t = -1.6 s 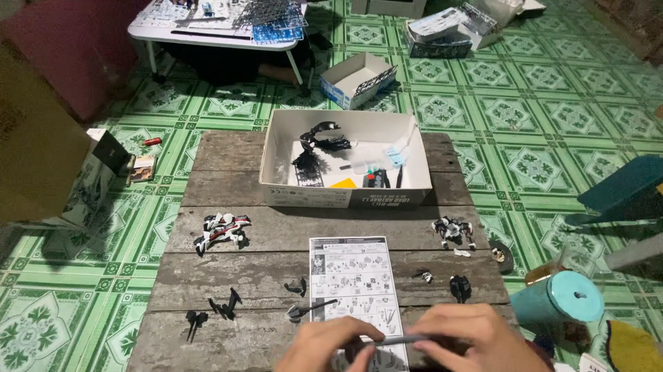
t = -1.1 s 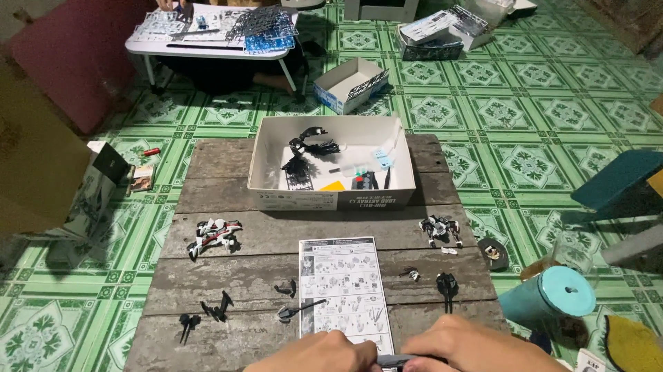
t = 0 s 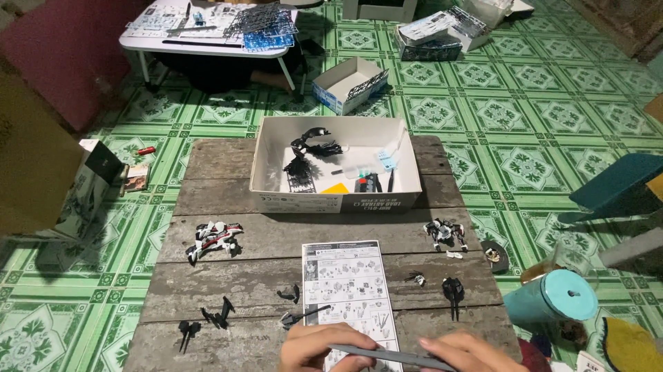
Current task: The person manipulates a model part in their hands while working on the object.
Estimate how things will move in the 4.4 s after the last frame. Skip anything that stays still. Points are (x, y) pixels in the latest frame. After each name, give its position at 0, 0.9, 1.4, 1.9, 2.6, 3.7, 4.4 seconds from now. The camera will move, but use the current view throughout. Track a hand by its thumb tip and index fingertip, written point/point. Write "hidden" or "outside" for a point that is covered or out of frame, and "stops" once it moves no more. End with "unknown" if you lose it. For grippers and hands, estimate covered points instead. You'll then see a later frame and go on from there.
long gray plastic model blade: (394, 356) (383, 360) (382, 363) (402, 363) (390, 364) (386, 359) (392, 359)
left hand: (377, 356)/(375, 342) (385, 366)/(380, 350) (390, 370)/(386, 356) outside/(396, 363) (389, 369)/(400, 351) (396, 337)/(407, 340) (394, 336)/(409, 340)
right hand: (427, 368)/(407, 336) outside/(435, 362) outside/(433, 365) outside/(414, 360) outside/(397, 341) (405, 351)/(398, 322) (403, 367)/(400, 329)

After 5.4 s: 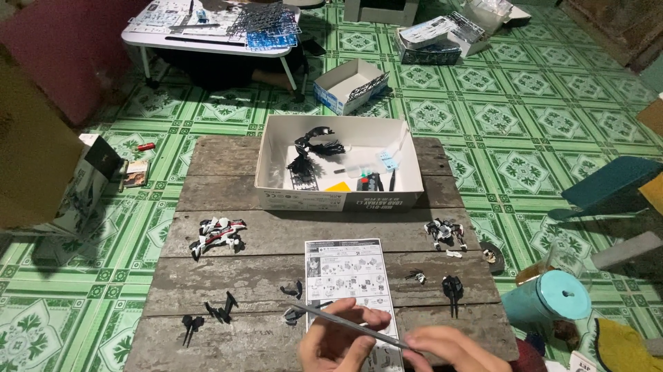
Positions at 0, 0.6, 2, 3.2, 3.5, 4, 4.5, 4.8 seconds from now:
long gray plastic model blade: (357, 329) (358, 354) (352, 359) (390, 360) (384, 361) (388, 363) (398, 353) (397, 350)
left hand: (374, 336)/(353, 302) (382, 365)/(364, 358) (367, 371)/(367, 358) (381, 350)/(388, 342) (393, 357)/(389, 353) (385, 349)/(386, 358) (404, 367)/(395, 357) (400, 358)/(392, 357)
right hand: (393, 363)/(397, 337) outside/(419, 347) (405, 338)/(388, 354) (399, 348)/(403, 333) (394, 361)/(383, 350) (392, 356)/(381, 349) (411, 333)/(407, 325) (411, 334)/(409, 325)

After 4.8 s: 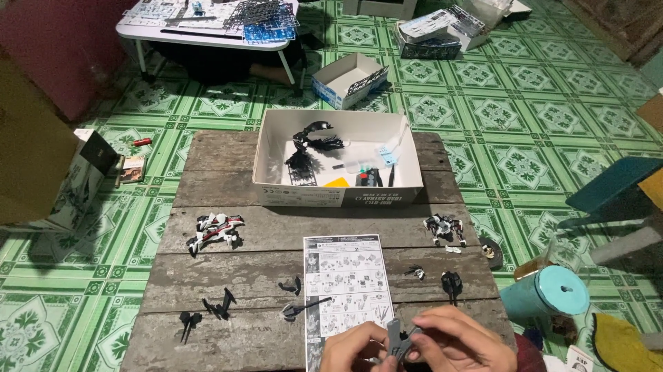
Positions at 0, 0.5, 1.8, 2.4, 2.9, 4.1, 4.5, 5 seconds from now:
long gray plastic model blade: (398, 347) (396, 345) (395, 331) (389, 328) (387, 308) (379, 303) (376, 310) (406, 341)
left hand: (401, 355)/(393, 354) (393, 345)/(388, 354) (391, 332)/(389, 335) (388, 332)/(382, 337) (396, 332)/(387, 318) (386, 329)/(395, 309) (379, 333)/(357, 282) (405, 359)/(410, 340)
right hand: (412, 332)/(410, 322) (418, 327)/(416, 322) (399, 341)/(396, 318) (393, 342)/(390, 317) (396, 326)/(391, 303) (388, 344)/(376, 319) (402, 367)/(388, 362) (411, 348)/(403, 331)

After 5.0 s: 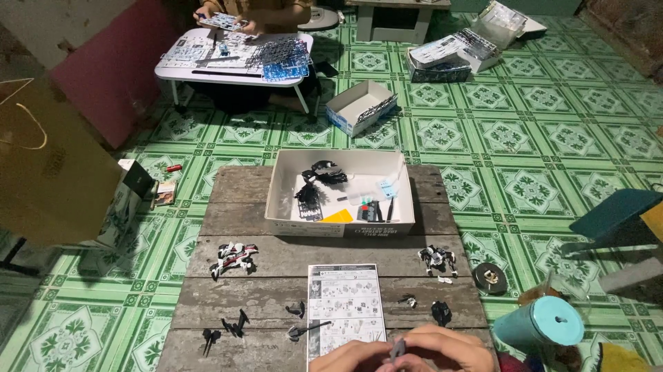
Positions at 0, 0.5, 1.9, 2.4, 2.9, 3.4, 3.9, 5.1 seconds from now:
long gray plastic model blade: (397, 351) (395, 354) (389, 361) (380, 356) (370, 347) (360, 321) (366, 299) (368, 287)
right hand: (402, 358)/(394, 342) (393, 355)/(394, 326) (394, 367)/(378, 355) (396, 341)/(398, 337) (380, 362)/(376, 336) (390, 348)/(383, 332) (382, 333)/(382, 320) (375, 323)/(374, 297)

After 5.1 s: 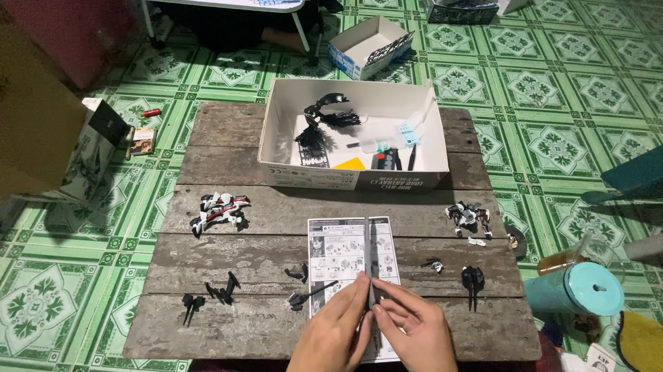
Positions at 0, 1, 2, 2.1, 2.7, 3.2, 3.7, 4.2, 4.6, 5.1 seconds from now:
long gray plastic model blade: (368, 271) (365, 264) (364, 264) (363, 264) (360, 265) (375, 290) (384, 317) (380, 321) (377, 318) (382, 350)
left hand: (372, 316)/(369, 277) (353, 311)/(362, 280) (348, 309)/(359, 282) (350, 307)/(358, 281) (363, 309)/(356, 280) (371, 332)/(374, 310) (369, 344)/(379, 332) (371, 350)/(378, 338) (362, 343)/(372, 339) (381, 352)/(382, 333)
right hand: (374, 311)/(374, 281) (365, 302)/(366, 276) (361, 304)/(364, 276) (360, 303)/(364, 275) (368, 305)/(367, 274) (380, 325)/(378, 305) (379, 346)/(384, 319) outside/(363, 335) outside/(362, 331) (383, 369)/(370, 327)

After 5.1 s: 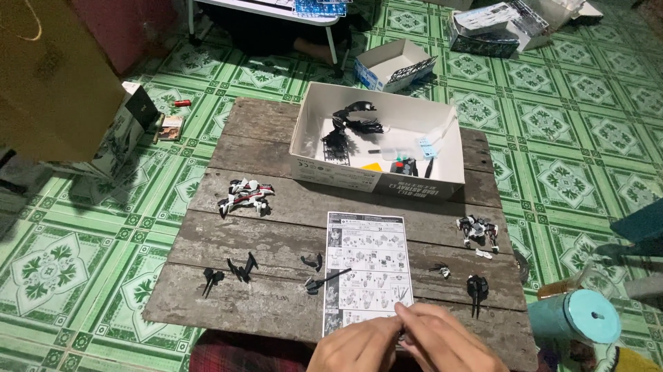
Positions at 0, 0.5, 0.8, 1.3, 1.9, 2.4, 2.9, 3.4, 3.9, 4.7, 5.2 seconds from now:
long gray plastic model blade: (400, 333) (389, 332) (386, 325) (388, 333) (380, 320) (392, 333) (387, 336) (390, 336) (392, 334) (396, 330) (397, 322)
left hand: (400, 333)/(401, 316) (376, 323)/(385, 316) (399, 338)/(378, 298) (393, 347)/(389, 336) (383, 329)/(379, 318) (393, 330)/(388, 308) (387, 325)/(382, 304) (391, 329)/(385, 307) (392, 325)/(388, 308) (387, 319)/(387, 288) (397, 335)/(397, 298)
right hand: (397, 353)/(390, 311) (394, 338)/(390, 320) (395, 334)/(393, 328) (396, 342)/(390, 338) (391, 343)/(384, 318) (397, 342)/(395, 317) (393, 345)/(390, 309) (390, 341)/(388, 308) (394, 345)/(389, 306) (395, 333)/(400, 304) (403, 336)/(416, 322)

